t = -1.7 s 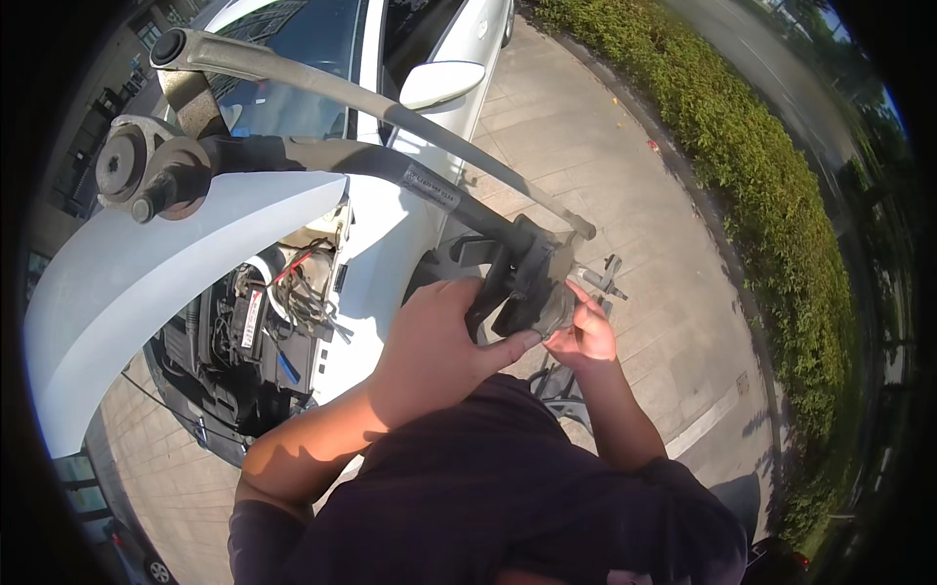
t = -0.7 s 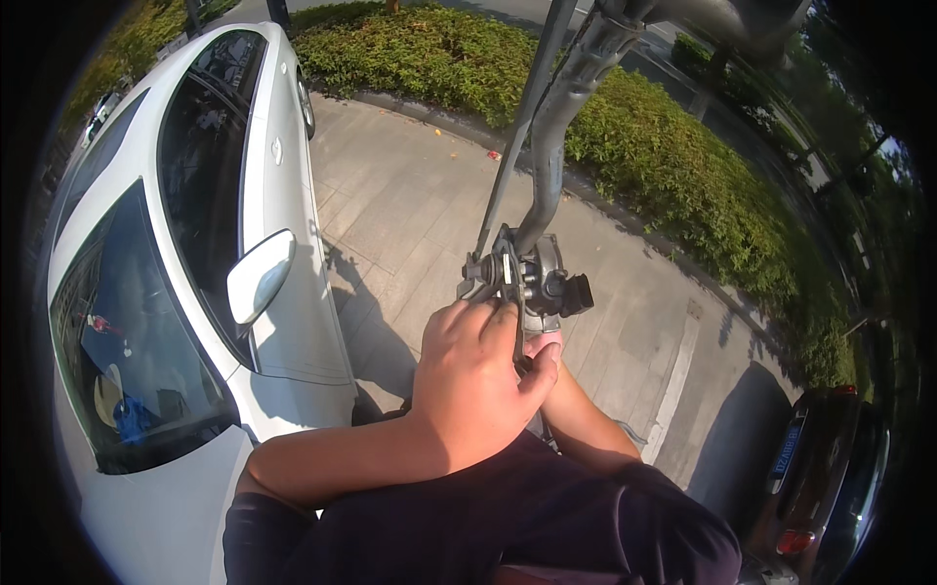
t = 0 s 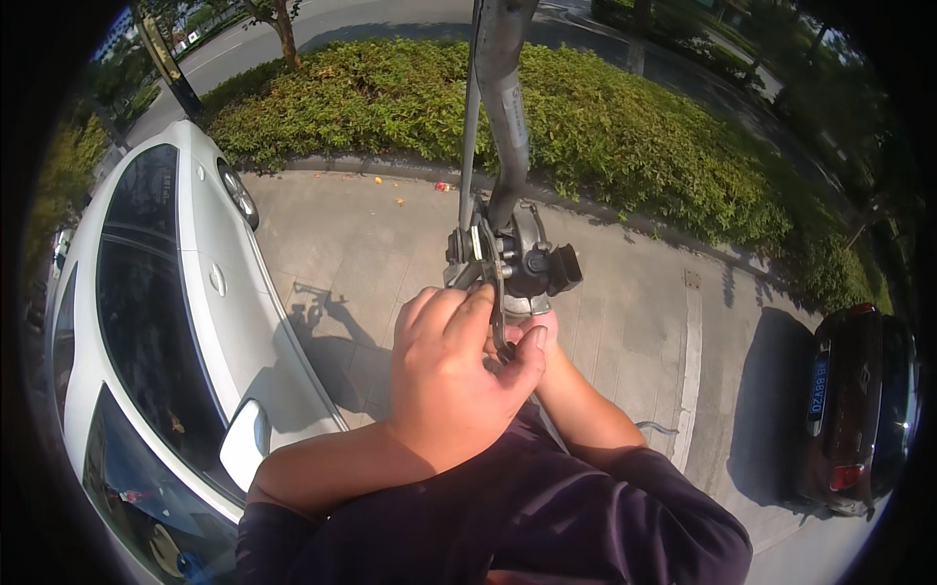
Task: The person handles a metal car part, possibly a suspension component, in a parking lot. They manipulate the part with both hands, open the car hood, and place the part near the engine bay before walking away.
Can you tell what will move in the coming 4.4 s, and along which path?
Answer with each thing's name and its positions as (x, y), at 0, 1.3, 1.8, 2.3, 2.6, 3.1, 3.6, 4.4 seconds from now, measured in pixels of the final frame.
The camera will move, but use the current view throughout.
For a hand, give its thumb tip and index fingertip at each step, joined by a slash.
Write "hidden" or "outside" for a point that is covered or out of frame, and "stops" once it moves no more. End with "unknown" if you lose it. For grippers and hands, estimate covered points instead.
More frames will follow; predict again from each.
metal windshield wiper motor and linkage assembly: (512, 256) (562, 152) (557, 145) (544, 138) (576, 128) (597, 146) (645, 173) (596, 164)
left hand: (520, 337)/(493, 290) (587, 189)/(568, 146) (567, 183)/(550, 146) (555, 181)/(527, 152) (607, 207)/(580, 150) (596, 225)/(611, 193) (630, 274)/(626, 224) (606, 238)/(588, 186)
right hand: (518, 280)/(483, 293) (542, 188)/(512, 191) (559, 176)/(530, 173) (572, 168)/(531, 166) (557, 186)/(524, 185) (576, 181)/(553, 179) (603, 200)/(586, 192) (590, 197)/(562, 193)

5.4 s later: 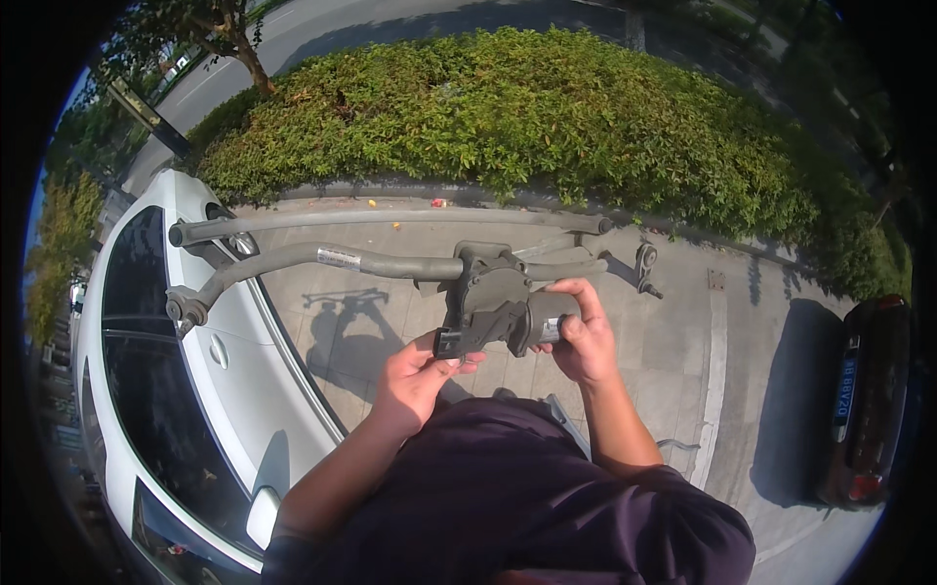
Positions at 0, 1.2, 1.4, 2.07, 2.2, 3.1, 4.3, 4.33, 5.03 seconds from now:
metal windshield wiper motor and linkage assembly: (485, 273) (463, 302) (473, 299) (461, 300) (461, 296) (506, 216) (698, 282) (705, 280) (748, 285)
left hand: (455, 357)/(465, 342) (450, 370)/(460, 355) (461, 373)/(468, 362) (456, 372)/(465, 363) (454, 366)/(463, 360) (465, 271)/(481, 269) (697, 253)/(701, 259) (695, 252)/(705, 256) (760, 247)/(769, 244)
right hand: (573, 321)/(552, 290) (536, 349)/(535, 308) (549, 340)/(539, 306) (532, 338)/(531, 311) (529, 340)/(530, 311) (527, 289)/(553, 262) (703, 314)/(721, 306) (710, 312)/(723, 308) (721, 316)/(728, 329)

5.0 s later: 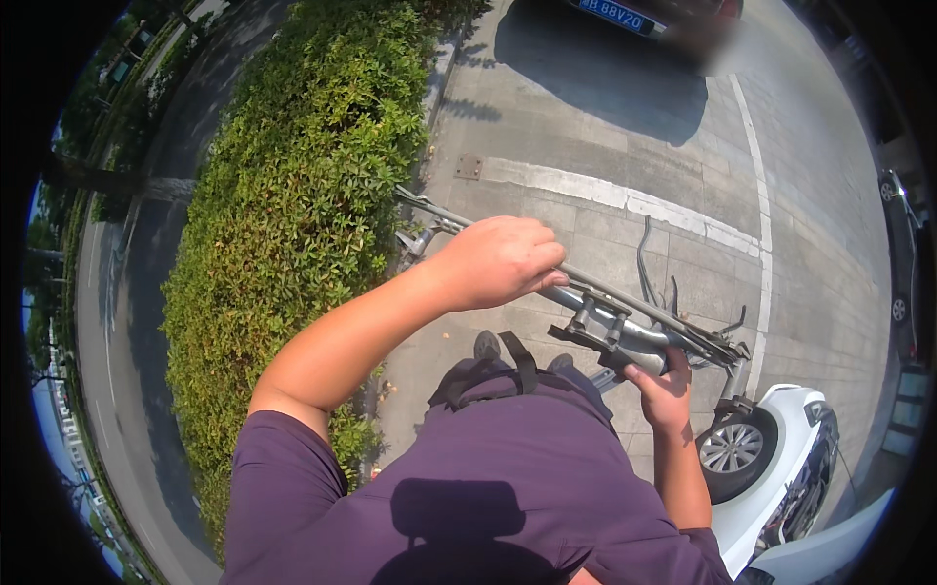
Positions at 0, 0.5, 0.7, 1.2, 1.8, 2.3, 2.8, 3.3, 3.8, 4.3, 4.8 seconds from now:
metal windshield wiper motor and linkage assembly: (600, 317) (621, 350) (623, 360) (640, 381) (663, 390) (678, 388) (670, 393) (675, 395) (667, 376) (672, 341) (675, 357)
left hand: (552, 282)/(548, 260) (577, 325)/(551, 311) (583, 347)/(560, 332) (586, 395)/(583, 375) (624, 412)/(622, 385) (643, 412)/(639, 384) (625, 414)/(633, 391) (620, 409)/(624, 382) (607, 370)/(620, 347) (604, 330)/(627, 311) (627, 387)/(644, 367)
right hand: (626, 368)/(637, 344) (638, 394)/(653, 356) (641, 402)/(658, 359) (648, 416)/(668, 375) (668, 423)/(689, 378) (682, 423)/(699, 373) (672, 421)/(699, 379) (684, 425)/(712, 391) (690, 416)/(714, 385) (709, 391)/(721, 372) (706, 390)/(717, 372)

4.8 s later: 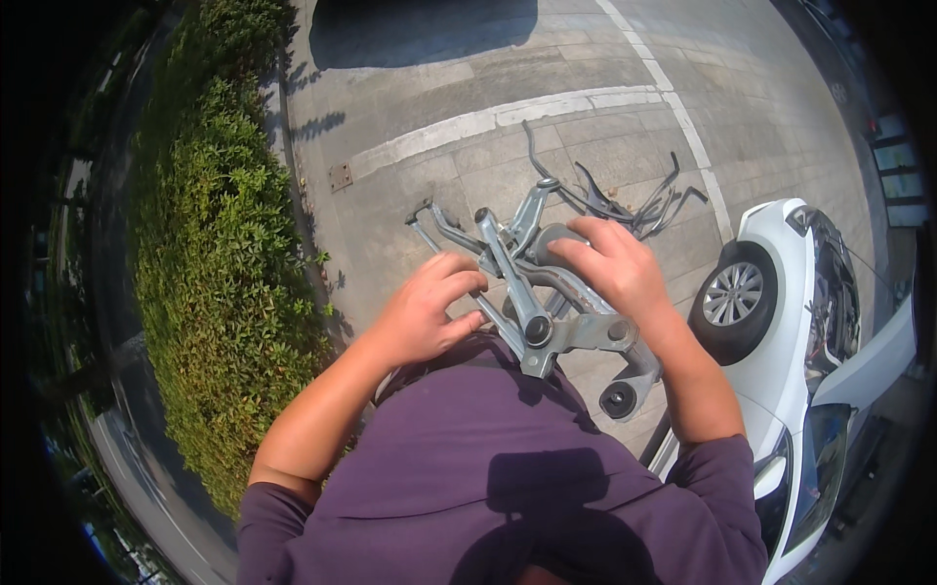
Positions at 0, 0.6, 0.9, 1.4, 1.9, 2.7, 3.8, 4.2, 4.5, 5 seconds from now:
metal windshield wiper motor and linkage assembly: (505, 256) (513, 268) (515, 273) (535, 268) (565, 269) (635, 328) (604, 479) (622, 528) (626, 544) (635, 542)
left hand: (476, 315)/(481, 285) (482, 310)/(482, 292) (481, 307)/(482, 285) (461, 298)/(457, 269) (481, 285)/(484, 277) (589, 282)/(587, 271) (601, 437)/(608, 414) (628, 504)/(638, 490) (631, 521)/(641, 509) (646, 527)/(653, 514)
right hand: (570, 271)/(562, 246) (574, 293)/(566, 256) (563, 302)/(565, 262) (590, 299)/(598, 268) (613, 314)/(631, 281) (662, 356)/(691, 330) (598, 505)/(642, 506) (602, 543)/(635, 540) (607, 561)/(633, 554) (610, 556)/(634, 552)

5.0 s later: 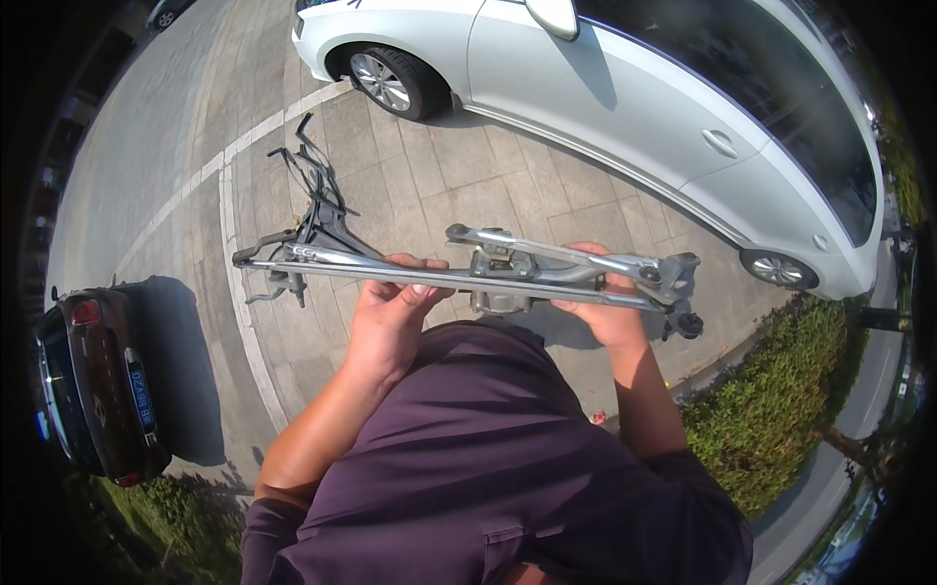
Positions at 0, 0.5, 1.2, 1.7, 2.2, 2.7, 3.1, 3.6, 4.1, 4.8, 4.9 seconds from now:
metal windshield wiper motor and linkage assembly: (502, 271) (498, 271) (508, 263) (538, 248) (536, 233) (514, 228) (513, 233) (512, 187) (488, 189) (480, 202) (477, 204)
left hand: (425, 282)/(417, 266) (422, 282)/(421, 280) (431, 289)/(432, 273) (447, 274)/(457, 239) (478, 201)/(478, 189) (462, 159)/(460, 173) (478, 147)/(463, 160) (462, 228)/(460, 213) (470, 221)/(475, 217) (456, 214)/(450, 195) (456, 215)/(448, 198)
right hand: (549, 302)/(564, 249) (553, 292)/(555, 265) (572, 273)/(562, 272) (599, 263)/(557, 275) (608, 255)/(558, 299) (561, 310)/(546, 279) (516, 296)/(529, 258) (536, 258)/(516, 246) (510, 257)/(497, 249) (507, 271)/(495, 264) (505, 273)/(493, 265)

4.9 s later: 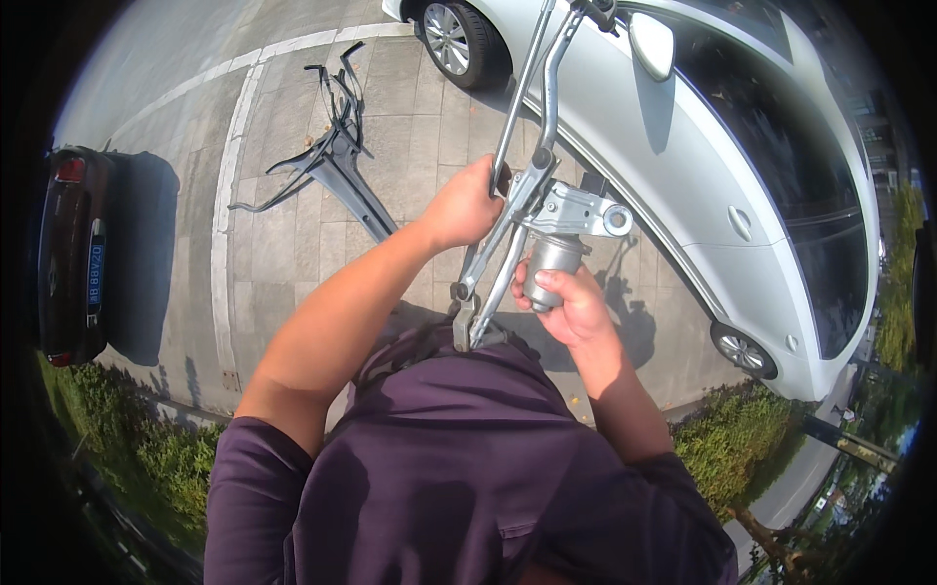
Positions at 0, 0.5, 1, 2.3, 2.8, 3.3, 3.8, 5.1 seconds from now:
metal windshield wiper motor and linkage assembly: (533, 197) (525, 207) (539, 209) (540, 210) (557, 193) (559, 207) (567, 227) (579, 241)
left hand: (503, 199)/(500, 179) (500, 208)/(491, 192) (485, 244)/(474, 222) (502, 285)/(482, 261) (503, 286)/(489, 228) (515, 346)/(499, 269) (520, 360)/(516, 301) (505, 349)/(497, 297)
right hand: (543, 276)/(530, 263) (535, 283)/(523, 270) (538, 283)/(528, 267) (528, 281)/(528, 264) (526, 279)/(540, 256) (531, 280)/(573, 259) (543, 308)/(572, 259) (554, 324)/(578, 283)

